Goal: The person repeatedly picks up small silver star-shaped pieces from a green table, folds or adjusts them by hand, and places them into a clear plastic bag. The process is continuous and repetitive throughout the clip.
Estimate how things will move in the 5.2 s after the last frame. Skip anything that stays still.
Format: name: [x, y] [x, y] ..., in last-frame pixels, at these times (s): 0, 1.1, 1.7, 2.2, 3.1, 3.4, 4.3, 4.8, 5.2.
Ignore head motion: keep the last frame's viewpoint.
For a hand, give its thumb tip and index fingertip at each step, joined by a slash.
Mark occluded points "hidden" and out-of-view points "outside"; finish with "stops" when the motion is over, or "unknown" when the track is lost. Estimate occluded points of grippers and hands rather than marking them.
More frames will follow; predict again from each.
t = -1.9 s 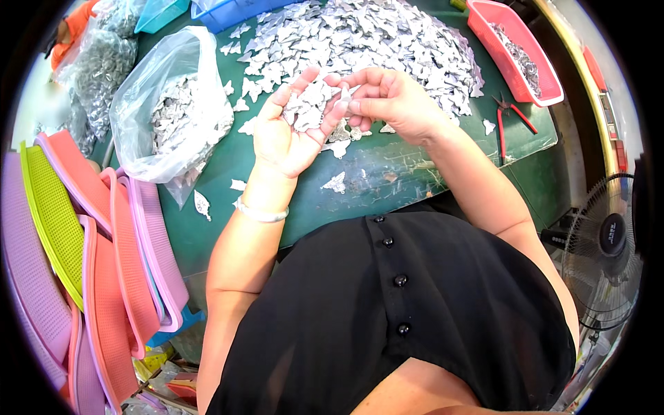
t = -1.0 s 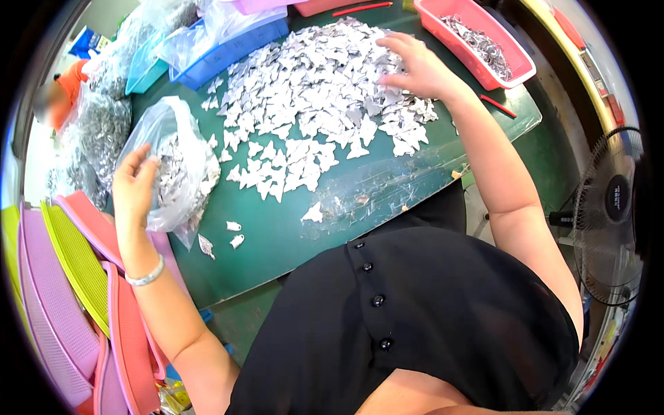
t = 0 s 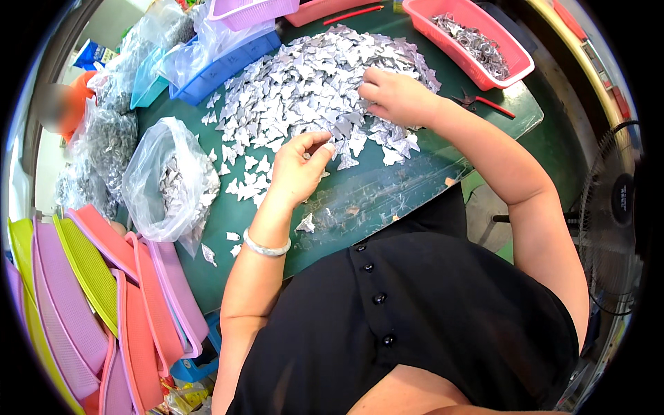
handful of silver metal pieces: hidden [309, 110] [306, 116] [307, 124] [298, 129] [291, 135] [293, 145] stops
left hand: [328, 147]/[329, 137] [266, 133]/[292, 117] [269, 137]/[295, 122] [276, 132]/[299, 119] [270, 136]/[280, 115] [261, 135]/[277, 117] [273, 136]/[291, 123] [268, 136]/[286, 124] [265, 135]/[292, 121]
right hand: [374, 109]/[367, 94] [312, 91]/[302, 96] [310, 93]/[288, 106] [316, 86]/[300, 95] [302, 102]/[295, 106] [295, 125]/[289, 126] [292, 124]/[286, 116] [289, 116]/[277, 117] [304, 128]/[277, 106]

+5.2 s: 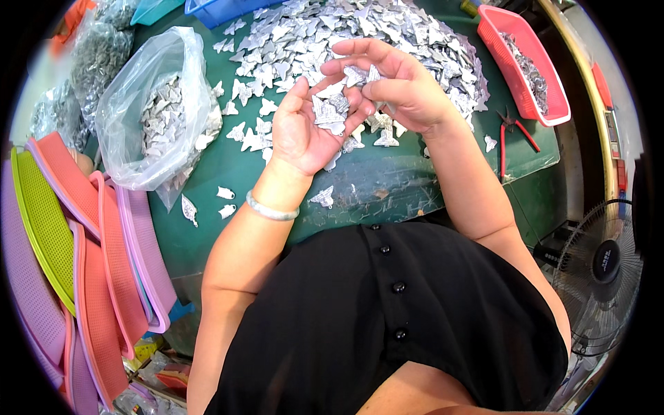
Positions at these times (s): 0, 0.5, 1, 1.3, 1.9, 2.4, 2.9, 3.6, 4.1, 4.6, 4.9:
handful of silver metal pieces: [335, 103] [336, 104] [334, 110] [336, 114] [346, 116] [346, 118] [346, 116] [344, 119] [344, 117] [334, 113] [160, 83]
left hand: [303, 79]/[341, 74] [303, 78]/[330, 75] [315, 83]/[343, 76] [317, 82]/[351, 78] [322, 85]/[356, 76] [318, 83]/[356, 75] [316, 82]/[355, 76] [306, 78]/[352, 74] [304, 78]/[358, 80] [321, 88]/[343, 75] [165, 66]/[164, 36]
right hand: [364, 87]/[337, 51] [361, 106]/[326, 60] [362, 104]/[323, 56] [356, 81]/[330, 48] [364, 60]/[344, 34] [357, 64]/[329, 38] [360, 63]/[331, 30] [363, 63]/[331, 29] [363, 50]/[332, 34] [419, 36]/[408, 18] [410, 57]/[417, 9]

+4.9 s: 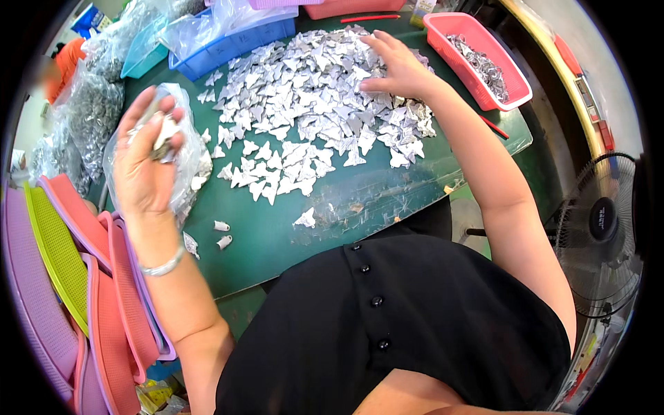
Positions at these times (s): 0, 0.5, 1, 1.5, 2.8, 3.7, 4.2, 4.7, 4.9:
handful of silver metal pieces: hidden hidden [318, 47] [300, 107] [307, 115] [283, 125] stops
left hand: [160, 119]/[157, 94] [155, 146]/[144, 127] [276, 136]/[279, 124] [247, 110]/[272, 103] [246, 122]/[269, 110] [251, 121]/[276, 113] [267, 123]/[280, 114] [263, 124]/[283, 108] [262, 125]/[283, 109]
right hand: [365, 81]/[364, 36] [308, 78]/[302, 47] [318, 48]/[314, 41] [297, 79]/[279, 87] [304, 110]/[277, 95] [286, 123]/[268, 102] [293, 120]/[267, 100] [294, 111]/[278, 91] [290, 115]/[272, 96]

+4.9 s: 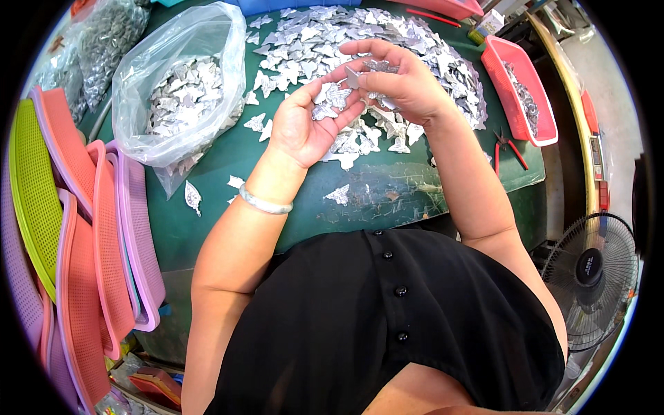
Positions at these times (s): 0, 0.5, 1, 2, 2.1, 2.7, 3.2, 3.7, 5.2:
handful of silver metal pieces: [348, 93] [341, 97] [337, 101] [326, 107] [327, 107] [410, 79] [366, 93] [363, 95] [359, 95]
left hand: [319, 81]/[343, 73] [317, 79]/[342, 75] [323, 82]/[341, 72] [314, 88]/[336, 76] [316, 88]/[339, 76] [336, 97]/[357, 100] [351, 104]/[357, 100] [345, 97]/[356, 102] [337, 94]/[346, 80]
right hand: [363, 81]/[344, 55] [360, 80]/[340, 54] [365, 92]/[355, 88] [484, 62]/[480, 61] [516, 58]/[511, 59] [414, 41]/[394, 45] [381, 45]/[368, 42] [370, 46]/[364, 43] [373, 58]/[364, 35]

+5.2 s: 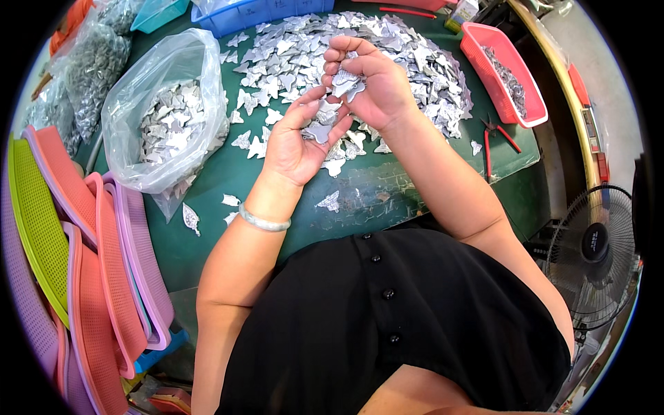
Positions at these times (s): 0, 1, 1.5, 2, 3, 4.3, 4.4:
handful of silver metal pieces: [337, 102] [331, 104] [331, 105] [324, 110] [320, 118] [320, 125] [320, 125]
left hand: [316, 104]/[323, 88] [321, 107]/[317, 95] [321, 107]/[316, 92] [295, 93]/[322, 91] stops
right hand: [346, 63]/[335, 42] [344, 59]/[332, 49] [347, 57]/[337, 45] [348, 55]/[335, 44] [345, 60]/[337, 45] [342, 47]/[314, 43] [344, 45]/[314, 43]

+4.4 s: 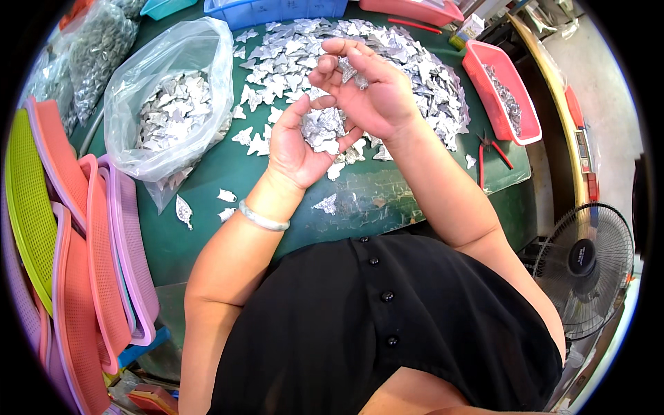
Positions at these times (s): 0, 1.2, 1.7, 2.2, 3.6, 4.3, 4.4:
left hand: [303, 95]/[324, 95] [291, 91]/[336, 86] [283, 89]/[334, 83] [291, 87]/[329, 83] [339, 126]/[338, 108] [294, 78]/[324, 73] [290, 83]/[325, 73]
right hand: [356, 51]/[327, 46] [358, 49]/[319, 54] [355, 111]/[338, 97] [380, 97]/[375, 84] [337, 67]/[332, 51] [362, 67]/[341, 65] [353, 77]/[334, 77]

